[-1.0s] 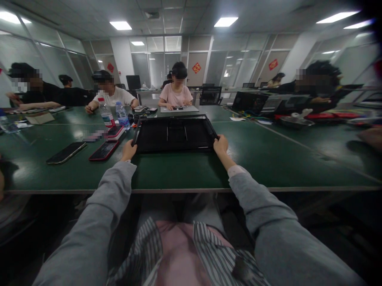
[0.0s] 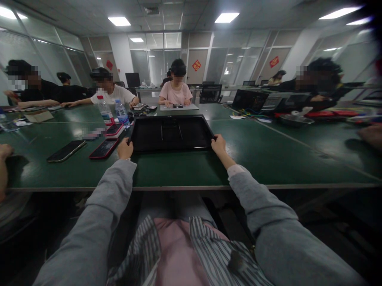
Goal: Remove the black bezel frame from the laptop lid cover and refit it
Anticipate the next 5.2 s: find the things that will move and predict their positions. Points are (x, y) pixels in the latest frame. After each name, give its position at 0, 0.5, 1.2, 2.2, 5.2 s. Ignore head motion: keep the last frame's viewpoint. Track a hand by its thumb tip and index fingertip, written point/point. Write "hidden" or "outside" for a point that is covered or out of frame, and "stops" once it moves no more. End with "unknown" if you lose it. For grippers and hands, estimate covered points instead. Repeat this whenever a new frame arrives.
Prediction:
left hand: (132, 143)/(130, 139) (132, 145)/(129, 141) (133, 143)/(131, 142) (169, 144)/(170, 138) (129, 142)/(129, 141)
right hand: (213, 140)/(213, 137) (213, 140)/(213, 135) (213, 140)/(212, 135) (170, 144)/(170, 138) unknown

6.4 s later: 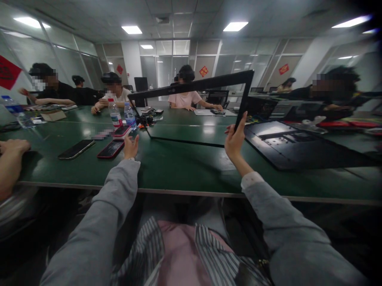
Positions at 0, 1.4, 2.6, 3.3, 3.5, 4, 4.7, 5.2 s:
black rectangular bezel frame: (190, 111) (177, 144) (177, 144) (178, 136) (178, 123) (178, 125) (178, 139) (178, 133)
left hand: (137, 137)/(129, 134) (139, 149)/(138, 147) (139, 149)/(137, 149) (138, 143)/(137, 140) (135, 138)/(132, 132) (136, 139)/(134, 134) (139, 145)/(139, 145) (137, 141)/(135, 135)
right hand: (230, 127)/(238, 115) (218, 149)/(219, 146) (218, 149)/(219, 147) (221, 144)/(221, 140) (224, 139)/(225, 134) (223, 140)/(224, 137) (219, 145)/(219, 143) (222, 141)/(223, 138)

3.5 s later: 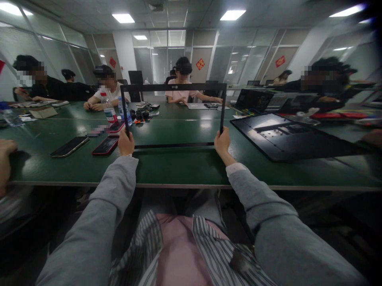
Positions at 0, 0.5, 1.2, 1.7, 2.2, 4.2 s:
black rectangular bezel frame: (174, 117) (174, 119) (174, 134) (174, 127) (174, 129) (175, 136)
left hand: (130, 134)/(127, 128) (131, 134)/(129, 129) (135, 141)/(135, 141) (132, 136)/(131, 131) (133, 137)/(132, 133) (135, 142)/(135, 142)
right hand: (220, 132)/(221, 127) (219, 133)/(220, 130) (216, 138)/(216, 137) (218, 135)/(219, 132) (217, 136)/(218, 133) (215, 141)/(215, 138)

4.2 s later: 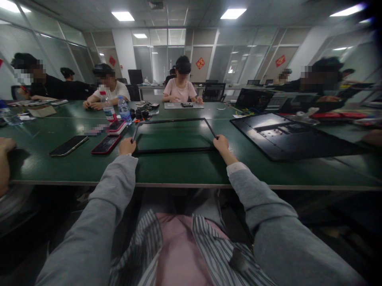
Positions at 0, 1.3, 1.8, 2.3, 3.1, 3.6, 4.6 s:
left hand: (135, 142)/(134, 141) (135, 141)/(135, 139) (136, 141)/(136, 139) (136, 141)/(136, 139) (136, 141)/(137, 139) (136, 141)/(137, 139) (150, 144)/(146, 142)

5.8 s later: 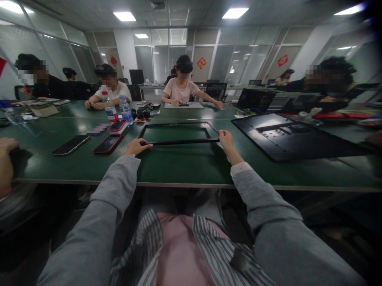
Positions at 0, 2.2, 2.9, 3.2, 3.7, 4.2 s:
black rectangular bezel frame: (178, 133) (173, 108) (181, 127) (181, 130) (179, 130) (175, 132)
black laptop lid cover: (285, 137) (285, 137) (285, 137) (285, 137) (179, 131) (175, 133)
left hand: (152, 145)/(147, 144) (146, 134)/(140, 134) (153, 142)/(148, 140) (155, 145)/(150, 143) (141, 139)/(138, 133) (135, 140)/(133, 141)
right hand: (217, 129)/(217, 131) (225, 133)/(225, 131) (220, 134)/(220, 132) (221, 140)/(220, 135) (218, 141)/(217, 135) (217, 139)/(216, 134)

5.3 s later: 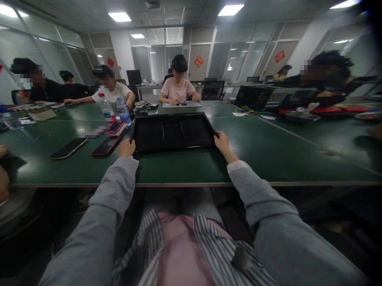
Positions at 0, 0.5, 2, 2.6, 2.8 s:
left hand: (133, 141)/(132, 142) (134, 141)/(132, 143) (133, 139)/(130, 136) (163, 136)/(163, 131) (163, 137)/(163, 132)
right hand: (215, 136)/(214, 133) (215, 137)/(215, 133) (215, 136)/(218, 131) (182, 133)/(182, 125) (183, 134)/(182, 129)

